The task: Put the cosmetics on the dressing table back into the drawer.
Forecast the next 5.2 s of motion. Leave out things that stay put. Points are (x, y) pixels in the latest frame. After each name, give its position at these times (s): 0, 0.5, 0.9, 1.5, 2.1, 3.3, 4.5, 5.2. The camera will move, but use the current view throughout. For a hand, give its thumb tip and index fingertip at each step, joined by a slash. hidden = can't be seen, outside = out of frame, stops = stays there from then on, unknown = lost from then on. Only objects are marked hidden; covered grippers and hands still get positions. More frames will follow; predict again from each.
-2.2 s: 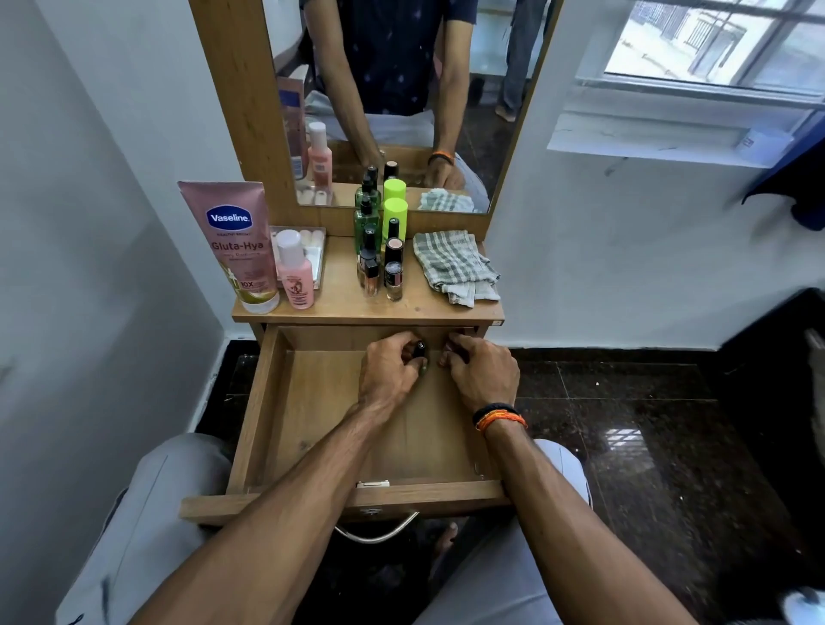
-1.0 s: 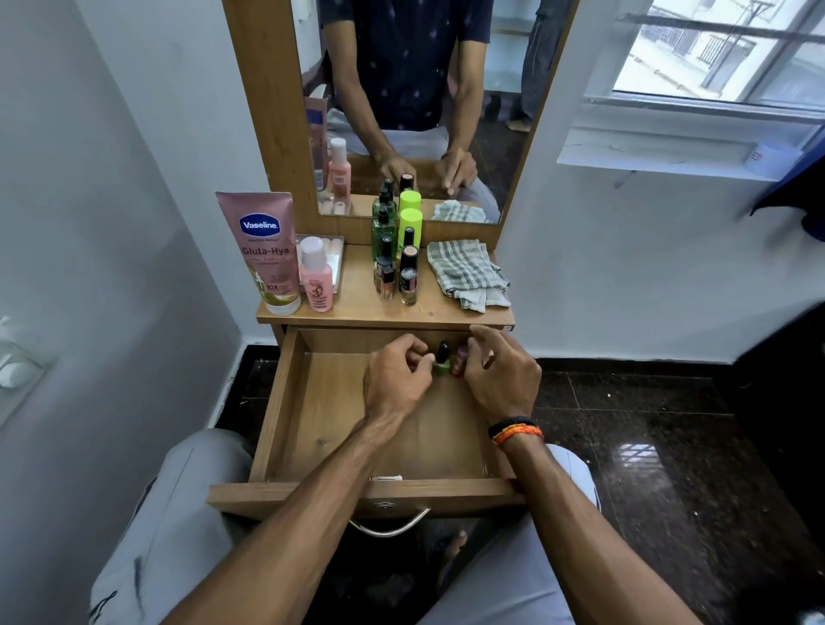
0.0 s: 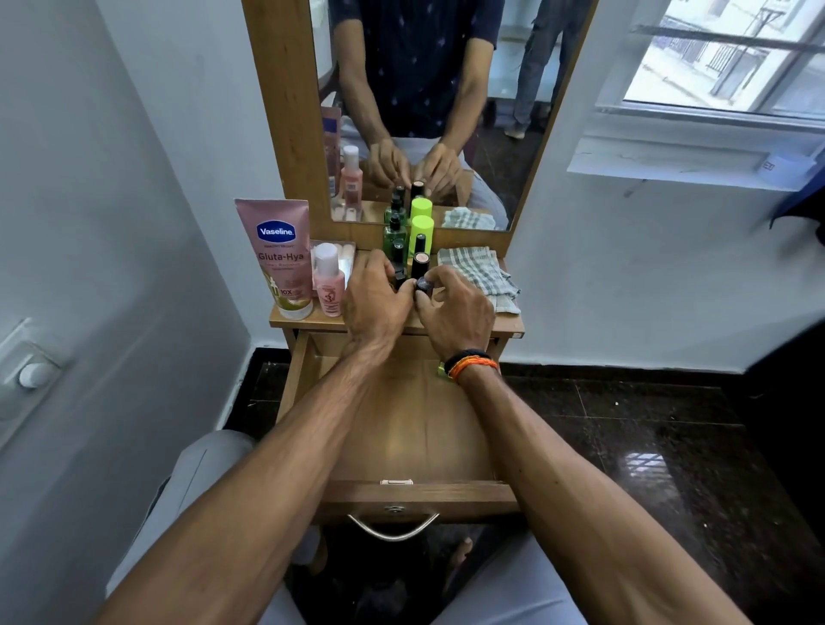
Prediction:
brown nail polish bottle with dark cap: (401, 282) (394, 287) (436, 353) (448, 380) (455, 377) hidden hidden hidden
glitter nail polish bottle with silver cap: (423, 287) (454, 298) (480, 359) (478, 382) (476, 379) (467, 382) hidden hidden
copper nail polish bottle with black cap: (398, 258) (398, 258) (398, 258) (398, 258) (398, 258) (398, 275) (441, 375) (451, 385)
black bottle with pink top: (420, 265) (420, 265) (420, 265) (420, 265) (420, 265) (419, 269) (486, 382) (476, 395)
left hand: (413, 279)/(393, 275) (402, 284)/(394, 284) (442, 349)/(436, 335) (454, 386)/(453, 372) (455, 380)/(458, 369) (406, 279)/(394, 258) (447, 388)/(445, 367) (457, 398)/(454, 378)
right hand: (418, 291)/(428, 281) (448, 294)/(459, 279) (477, 351)/(481, 333) (469, 388)/(471, 363) (472, 385)/(473, 360) (415, 272)/(415, 246) (473, 377)/(487, 356) (469, 393)/(479, 374)

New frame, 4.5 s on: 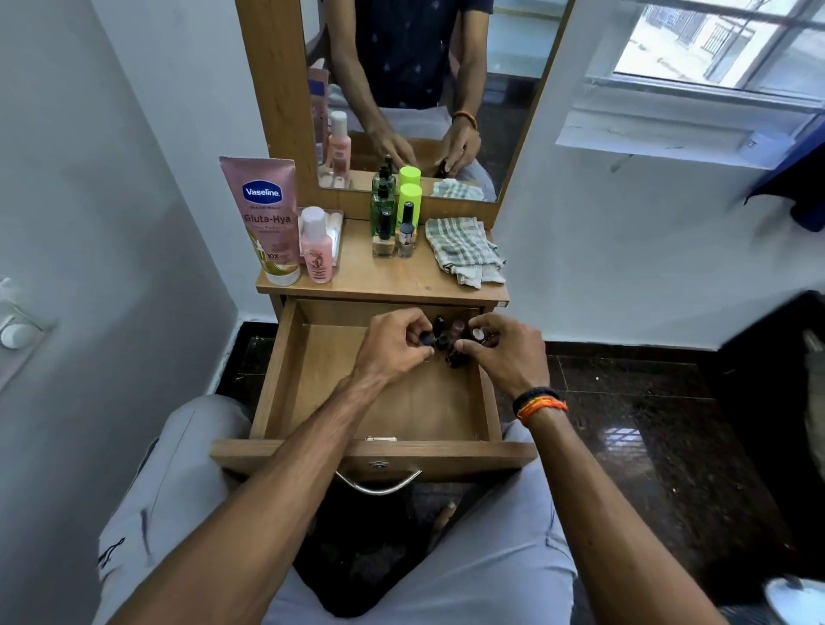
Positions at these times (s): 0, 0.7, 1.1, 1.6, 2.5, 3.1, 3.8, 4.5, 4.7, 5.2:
copper nail polish bottle with black cap: (427, 339) (437, 351) (440, 350) (437, 358) stops
black bottle with pink top: (469, 344) (460, 359) stops
clear beige nail polish bottle: (384, 236) (384, 236) (384, 236) (384, 236) (389, 221) (414, 293) (436, 367) (444, 374) stops
silver nail polish bottle with black cap: (406, 233) (406, 233) (406, 233) (406, 233) (408, 237) (453, 318) (464, 374) stops
left hand: (432, 353)/(431, 333) (442, 364)/(439, 345) (442, 364)/(437, 343) (408, 272)/(402, 271) (388, 225)/(389, 212) (423, 281)/(419, 265) (445, 364)/(442, 345) (452, 366)/(449, 348) (453, 368)/(449, 348) (425, 355)/(429, 342)
right hand: (458, 342)/(471, 323) (454, 359)/(464, 341) (452, 360)/(464, 337) (443, 278)/(446, 270) (416, 244)/(419, 231) (455, 308)/(463, 298) (463, 371)/(462, 354) (461, 375)/(458, 359) (459, 374)/(459, 359) (471, 366)/(467, 343)

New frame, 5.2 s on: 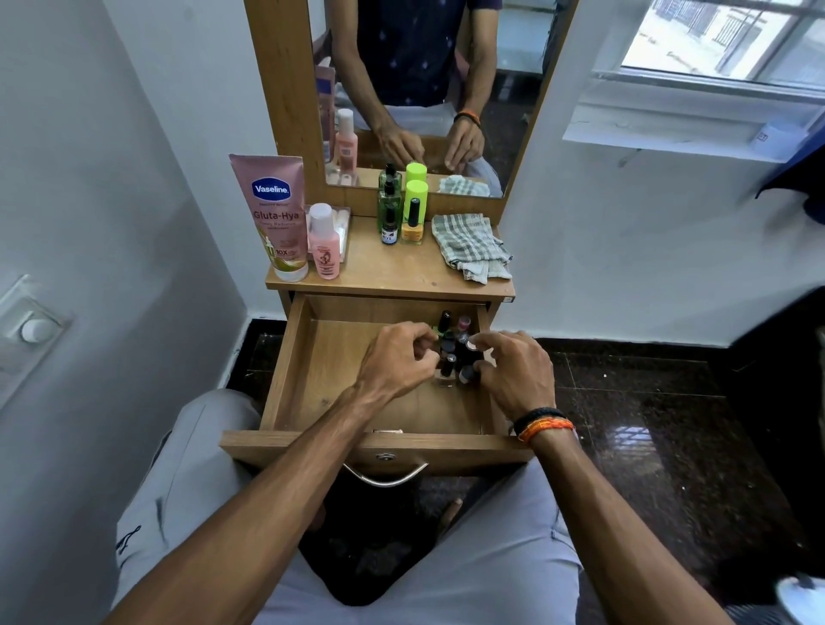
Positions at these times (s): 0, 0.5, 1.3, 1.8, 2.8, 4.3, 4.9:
dark blue nail polish bottle: (389, 229) (389, 229) (397, 211) (406, 227) (439, 384) (443, 390) (443, 390)
orange nail polish bottle: (411, 225) (411, 225) (409, 218) (424, 241) (471, 392) stops
left hand: (433, 350)/(437, 338) (403, 242)/(401, 232) (400, 215)/(398, 210) (408, 228)/(408, 219) (447, 376)/(447, 358) (440, 350)/(439, 347) (397, 209)/(392, 183)
right hand: (478, 362)/(474, 339) (436, 247)/(434, 236) (412, 207)/(416, 198) (429, 217)/(430, 205) (471, 381)/(471, 369) (466, 346)/(469, 338) (427, 215)/(425, 187)

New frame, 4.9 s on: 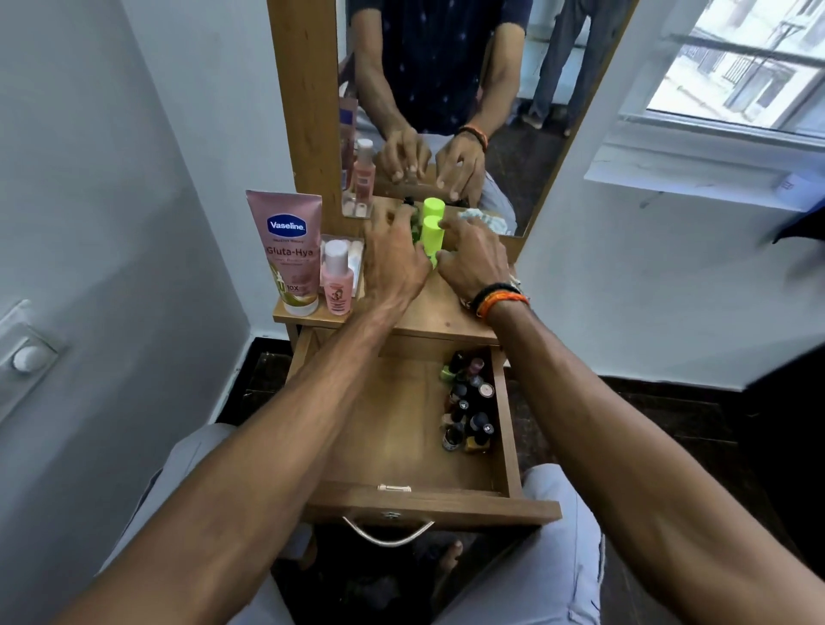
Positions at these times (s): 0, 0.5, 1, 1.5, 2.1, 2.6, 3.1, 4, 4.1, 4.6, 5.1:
green glass spray bottle: (415, 231) (415, 228) (414, 245) (425, 311) (427, 430) (441, 461) (454, 461) (453, 458) (454, 459) (447, 457) (447, 457)
neon yellow-green bottle: (432, 238) (432, 241) (440, 259) (463, 299) (476, 421) (486, 460) (485, 459) (484, 462) (477, 465) stops
left hand: (414, 247)/(410, 220) (420, 244)/(416, 217) (404, 252)/(410, 247) (427, 297)/(429, 286) (438, 415)/(437, 387) (455, 448)/(454, 423) (468, 448)/(465, 422) (468, 449)/(465, 414) (462, 449)/(461, 411) (359, 354)/(356, 333) (327, 337)/(327, 314)
right hand: (444, 254)/(444, 224) (434, 245)/(431, 217) (443, 261)/(447, 231) (459, 302)/(474, 273) (473, 424)/(486, 392) (483, 468)/(487, 435) (482, 464)/(486, 432) (468, 447)/(493, 425) (468, 422)/(490, 409) (382, 333)/(390, 321) (333, 285)/(348, 257)

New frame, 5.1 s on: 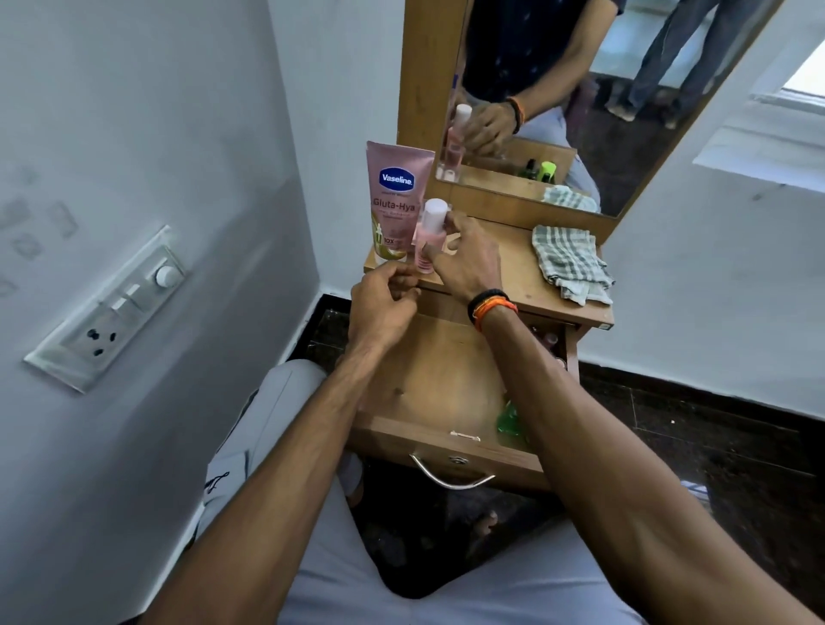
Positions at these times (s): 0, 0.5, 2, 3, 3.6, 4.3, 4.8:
small pink bottle with white cap: (429, 237) (474, 303) (494, 364) (510, 379) stops
pink Vaseline tube: (394, 205) (394, 205) (394, 205) (394, 205) (395, 206) (433, 259) (438, 358)
left hand: (415, 291)/(417, 269) (434, 296)/(434, 284) (472, 367)/(475, 353) (475, 355)/(470, 340) (379, 222)/(361, 216) (420, 251)/(410, 243) (404, 314)/(399, 297)
right hand: (426, 243)/(442, 218) (474, 304)/(481, 302) (493, 346)/(501, 346) (512, 319)/(514, 312) (415, 234)/(431, 200) (447, 251)/(445, 248) (443, 347)/(437, 343)

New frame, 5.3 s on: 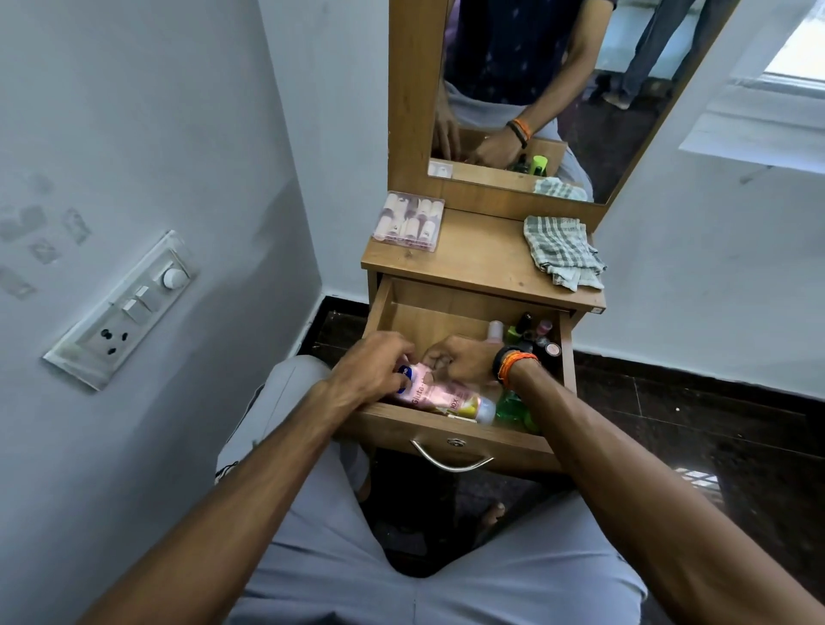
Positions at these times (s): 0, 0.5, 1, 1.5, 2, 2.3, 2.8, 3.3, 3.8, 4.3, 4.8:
clear box of press-on nails: (409, 220) (409, 220) (409, 220) (409, 220) (411, 217) (410, 227) (419, 256) (432, 325) (433, 343) (435, 333) (431, 334)
left hand: (409, 377)/(414, 361) (411, 385)/(414, 366) (407, 385)/(415, 364) (418, 273)/(417, 275) (403, 239)/(387, 214) (388, 232)/(378, 225) (395, 273)/(392, 265) (402, 341)/(397, 329) (405, 346)/(406, 347) (421, 336)/(421, 338) (422, 343)/(422, 342)
right hand: (431, 376)/(426, 376) (427, 382)/(428, 374) (437, 384)/(437, 374) (450, 283)/(450, 289) (429, 248)/(434, 238) (435, 248)/(443, 243) (449, 266)/(460, 266) (467, 346)/(466, 339) (467, 359)/(463, 358) (457, 353)/(456, 346) (444, 345)/(459, 342)

